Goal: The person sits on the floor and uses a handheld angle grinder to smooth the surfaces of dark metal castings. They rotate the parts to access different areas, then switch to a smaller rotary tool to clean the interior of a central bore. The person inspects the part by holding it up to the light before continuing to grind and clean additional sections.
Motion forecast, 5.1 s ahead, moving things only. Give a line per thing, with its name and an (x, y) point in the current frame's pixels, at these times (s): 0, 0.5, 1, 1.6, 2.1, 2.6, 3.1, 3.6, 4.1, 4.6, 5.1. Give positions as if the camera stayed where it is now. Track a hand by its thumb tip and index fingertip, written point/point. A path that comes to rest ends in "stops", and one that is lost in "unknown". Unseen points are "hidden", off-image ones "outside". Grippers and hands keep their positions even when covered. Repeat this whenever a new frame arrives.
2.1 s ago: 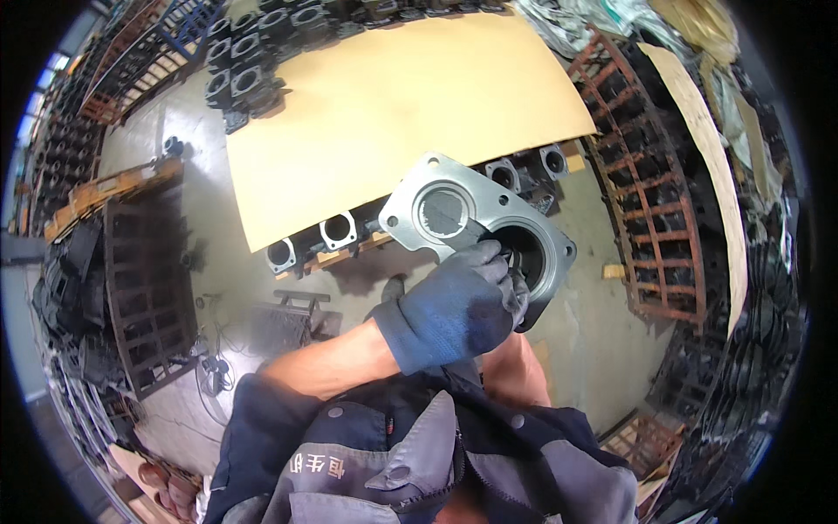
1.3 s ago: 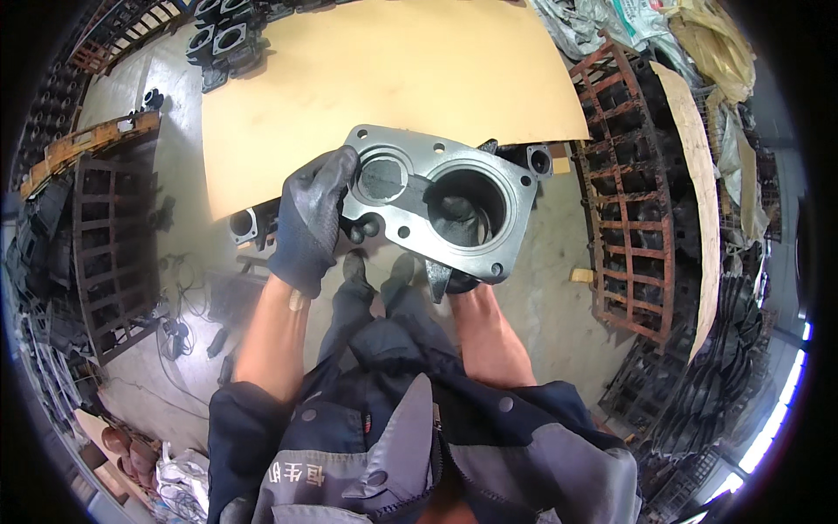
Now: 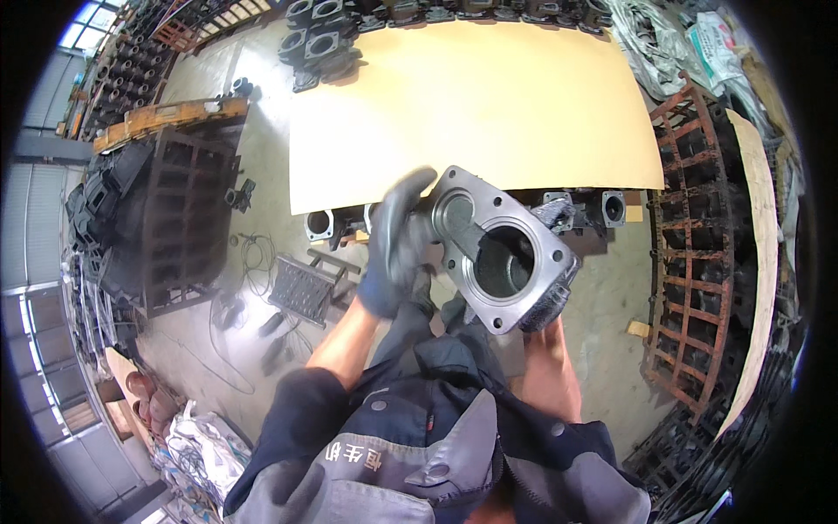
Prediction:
dark flanged metal casting: (500, 252) (496, 220) (459, 233) (372, 230) (323, 178) (293, 166) (302, 163) (322, 164) (322, 170) (304, 170) (305, 172)
left hand: (459, 234)/(441, 183) (477, 217)/(474, 183) (474, 242)/(474, 215) (399, 229)/(398, 210) (285, 167)/(303, 153) (283, 163)/(292, 149) (287, 166)/(292, 152) (280, 153)/(300, 146) (268, 178)/(280, 165) (257, 189)/(268, 173) (257, 190)/(270, 174)
right hand: (518, 253)/(508, 238) (555, 263)/(552, 223) (522, 230)/(516, 239) (388, 225)/(406, 234) (370, 174)/(370, 170) (301, 151)/(316, 145) (317, 156)/(320, 140) (360, 161)/(351, 130) (371, 161)/(371, 154) (344, 187)/(344, 166) (357, 155)/(359, 163)

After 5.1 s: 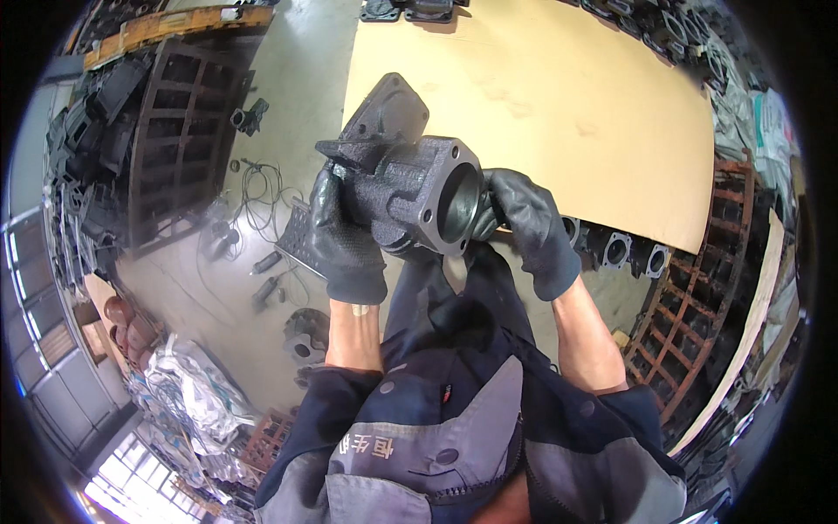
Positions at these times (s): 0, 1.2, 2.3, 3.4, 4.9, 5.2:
dark flanged metal casting: (403, 177) (286, 393) (292, 365) (301, 358) stops
left hand: (319, 182)/(337, 158) (274, 419)/(275, 412) (295, 378)/(294, 380) (302, 372)/(303, 372) stops
right hand: (495, 189)/(478, 184) (280, 389)/(282, 379) (267, 261)/(265, 251) (267, 258)/(264, 251) (266, 253)/(267, 247) (260, 259)/(261, 255)

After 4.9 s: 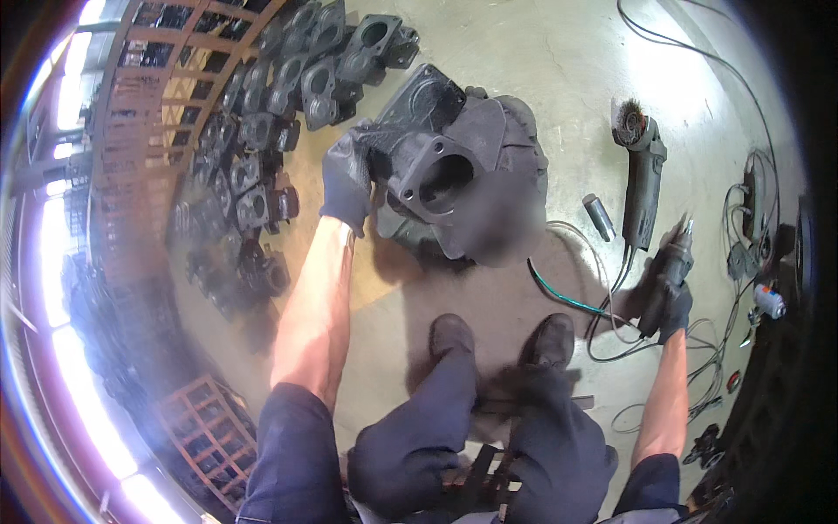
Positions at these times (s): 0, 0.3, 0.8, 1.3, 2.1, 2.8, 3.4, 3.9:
straight rotary die grinder: (668, 278) (672, 303) (653, 258) (562, 334) (519, 293) (488, 288) (476, 277) (459, 271)
left hand: (358, 131)/(373, 125) (344, 141)/(351, 142) (684, 366)/(675, 317) (641, 394)/(656, 346) (622, 329)/(649, 298) (595, 305)/(628, 264) (576, 280)/(617, 239) (559, 262)/(601, 227)
right hand: (661, 278)/(662, 276) (669, 307)/(670, 302) (662, 307)/(653, 263) (610, 255)/(584, 277) (532, 248)/(526, 222) (498, 256)/(492, 235) (482, 255)/(479, 225) (476, 259)/(461, 224)

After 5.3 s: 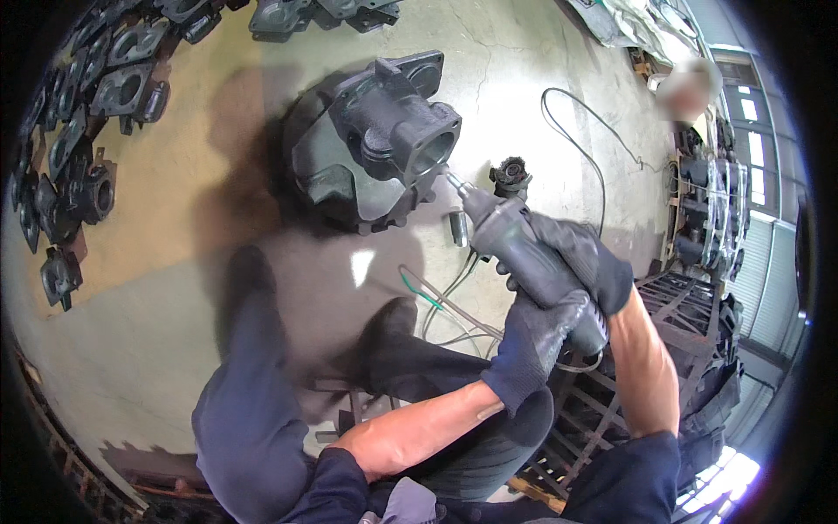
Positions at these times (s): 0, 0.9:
straight rotary die grinder: (530, 259) (486, 314)
left hand: (587, 300)/(583, 289) (404, 48)/(384, 33)
right hand: (545, 230)/(516, 238) (488, 303)/(486, 300)

